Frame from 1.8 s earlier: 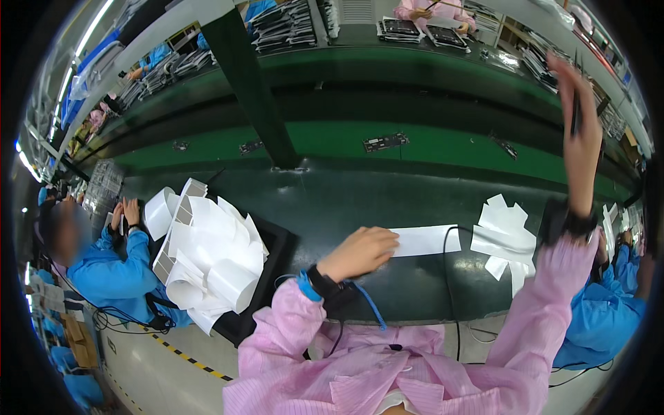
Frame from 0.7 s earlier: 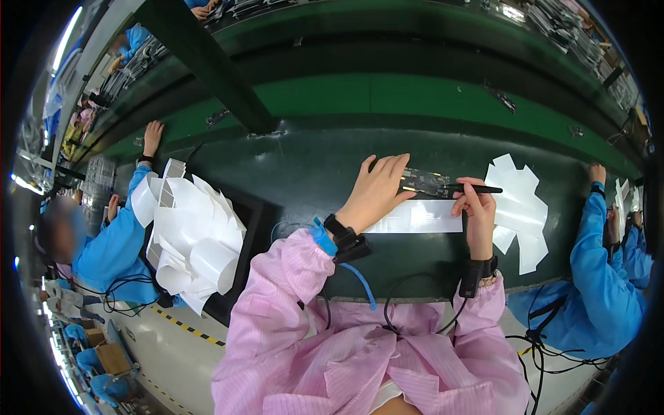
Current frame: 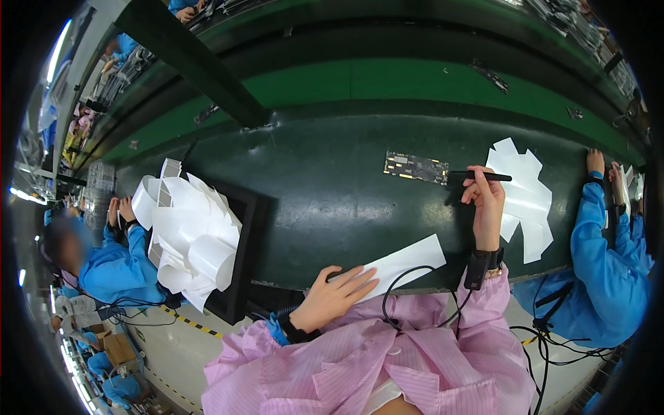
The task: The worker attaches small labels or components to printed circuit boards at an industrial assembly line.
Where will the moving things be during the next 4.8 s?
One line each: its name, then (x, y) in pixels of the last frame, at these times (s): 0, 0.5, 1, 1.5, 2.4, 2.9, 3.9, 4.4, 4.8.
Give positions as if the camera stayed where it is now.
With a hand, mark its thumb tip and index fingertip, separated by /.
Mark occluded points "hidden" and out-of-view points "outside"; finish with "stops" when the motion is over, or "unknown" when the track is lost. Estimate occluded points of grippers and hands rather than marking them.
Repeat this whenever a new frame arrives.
black tweezers: (482, 175) (498, 187) (478, 184) (456, 183) (453, 187) (452, 189) (460, 177) (421, 161) (420, 162)
white backing strip with gray labels: (392, 268) (388, 207) (367, 200) (369, 199) (367, 210) stops
left hand: (350, 295)/(375, 277) (362, 209)/(367, 180) (395, 247)/(400, 209) (417, 240)/(424, 205) (416, 243)/(425, 206) (417, 243)/(424, 206) (414, 228)/(412, 200) (406, 221)/(402, 188) (405, 220)/(400, 184)
right hand: (480, 170)/(470, 167) (498, 182)/(489, 179) (466, 183)/(463, 181) (440, 183)/(442, 180) (441, 185)/(443, 186) (439, 188)/(441, 187) (445, 175)/(445, 174) (407, 160)/(409, 159) (405, 161)/(409, 161)

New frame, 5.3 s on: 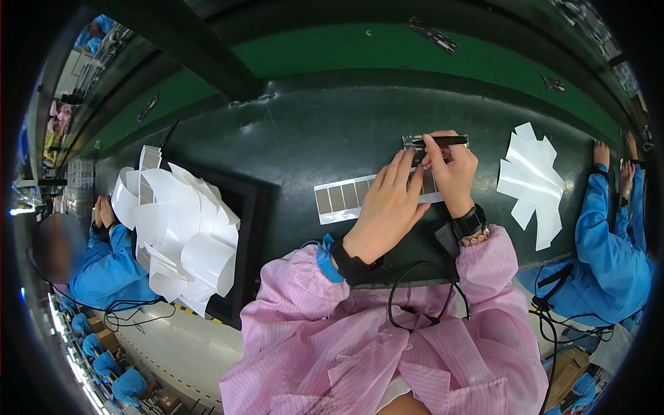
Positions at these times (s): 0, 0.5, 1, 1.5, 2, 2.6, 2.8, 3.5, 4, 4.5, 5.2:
black tweezers: (441, 140) (476, 164) (463, 168) (469, 160) (445, 155) (441, 151) (447, 151) (484, 151) (485, 155) (486, 151) (503, 151)
black circuit board: (427, 148) (427, 148) (427, 148) (427, 148) (427, 148) (427, 148) (435, 144) (268, 45) (241, 48) stops
black circuit board: (433, 36) (433, 36) (433, 36) (433, 36) (433, 36) (433, 36) (433, 36) (433, 36) (363, 32) (358, 38) (443, 125)
left hand: (424, 204)/(420, 165) (436, 210)/(435, 173) (435, 222)/(438, 189) (433, 222)/(436, 190) (423, 211)/(425, 174) (420, 194)/(420, 164) (417, 188)/(420, 161) (328, 64)/(287, 42) (362, 55)/(348, 25) (351, 54)/(332, 36) (423, 128)/(422, 93)
right hand: (425, 139)/(428, 139) (460, 158)/(462, 156) (449, 166)/(453, 163) (452, 156)/(453, 155) (429, 152)/(432, 149) (426, 149)/(431, 146) (436, 148)/(439, 146) (472, 144)/(473, 143) (471, 146)/(474, 145) (472, 143)/(475, 143) (489, 142)/(489, 142)

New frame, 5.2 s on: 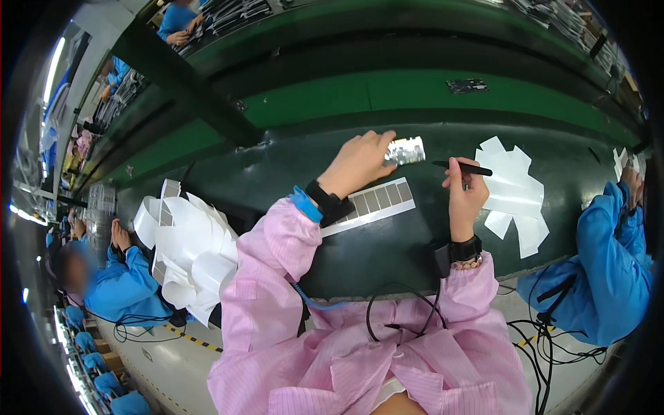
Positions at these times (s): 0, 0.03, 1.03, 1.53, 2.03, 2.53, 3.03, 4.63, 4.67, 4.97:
black tweezers: (464, 167) (463, 167) (449, 171) (449, 169) (448, 170) (451, 170) (449, 169) (434, 187) (434, 187) (439, 181)
black circuit board: (398, 153) (399, 160) (396, 168) stops
left hand: (390, 160)/(386, 129) (393, 167)/(391, 137) outside outside outside outside outside (405, 230)/(409, 200) stops
right hand: (449, 162)/(451, 161) (449, 161)/(450, 161) (436, 168)/(439, 168) (436, 165)/(439, 166) (436, 166)/(438, 166) (437, 166)/(439, 166) (436, 165)/(438, 164) (420, 186)/(423, 185) (420, 186)/(422, 185) (423, 180)/(424, 181)

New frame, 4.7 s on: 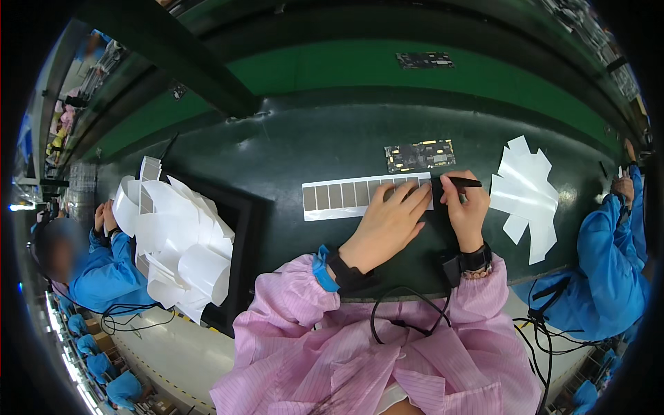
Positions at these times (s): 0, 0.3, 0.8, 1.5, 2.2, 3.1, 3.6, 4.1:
black tweezers: (458, 182) (465, 176) (437, 153) (434, 145) (434, 147) (452, 175) (456, 152) (430, 143)
left hand: (421, 224)/(429, 193) (420, 224)/(429, 194) (401, 210)/(403, 183) (400, 211)/(403, 186) (400, 209)/(403, 184) (418, 225)/(425, 196) (418, 223)/(425, 197) (403, 204)/(403, 177)
right hand: (443, 179)/(445, 177) (448, 172)/(448, 173) (437, 145)/(434, 148) (424, 142)/(423, 146) (420, 146)/(421, 148) (440, 172)/(442, 171) (445, 149)/(444, 150) (416, 141)/(418, 142)

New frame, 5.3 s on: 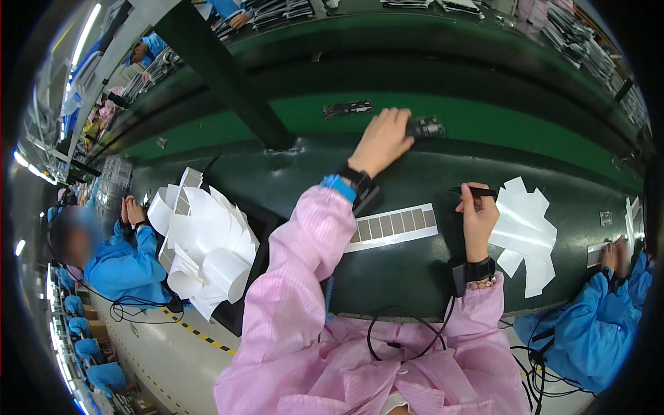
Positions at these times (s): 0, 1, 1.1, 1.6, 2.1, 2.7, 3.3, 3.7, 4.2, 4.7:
black tweezers: (473, 191) (475, 190) (479, 191) (471, 199) (453, 203) (456, 189) (473, 209) (463, 232) stops
white backing strip with gray labels: (384, 227) (384, 227) (384, 227) (384, 227) (379, 240) stops
black circuit board: (419, 128) (384, 115) stops
black circuit board: (348, 108) (384, 116) (404, 138) (439, 197) (437, 211) (434, 206) (439, 209) stops
left hand: (409, 140)/(406, 116) (375, 114)/(373, 103) (395, 133)/(396, 124) (419, 231)/(420, 215) (409, 289)/(413, 255) (409, 289)/(413, 257) (416, 272)/(419, 240) (422, 274)/(429, 245) (422, 262)/(432, 241) unknown
right hand: (463, 187)/(465, 186) (466, 185)/(467, 185) (468, 187)/(469, 187) (459, 197)/(458, 195) (443, 199)/(440, 199) (449, 180)/(445, 182) (465, 203)/(462, 201) (448, 231)/(451, 228) stops

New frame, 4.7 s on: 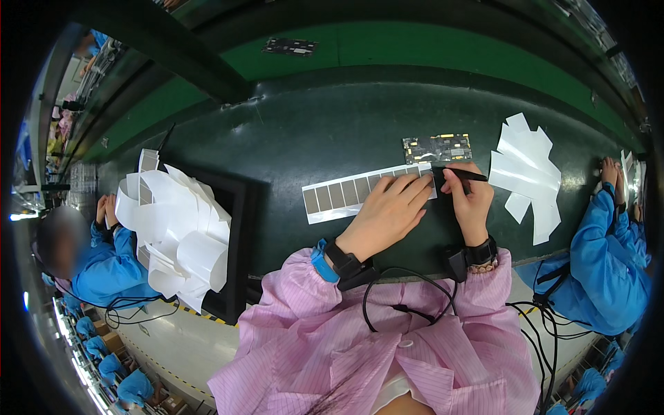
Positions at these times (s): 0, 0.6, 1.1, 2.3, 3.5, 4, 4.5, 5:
black tweezers: (460, 173) (461, 154) (453, 154) (460, 159) (451, 132) (444, 135) (441, 136) (483, 139)
right hand: (445, 173)/(447, 168) (446, 152)/(446, 151) (439, 150)/(440, 151) (444, 157)/(446, 156) (438, 131)/(440, 133) (430, 134)/(435, 135) (429, 135)/(434, 134) (473, 135)/(474, 134)

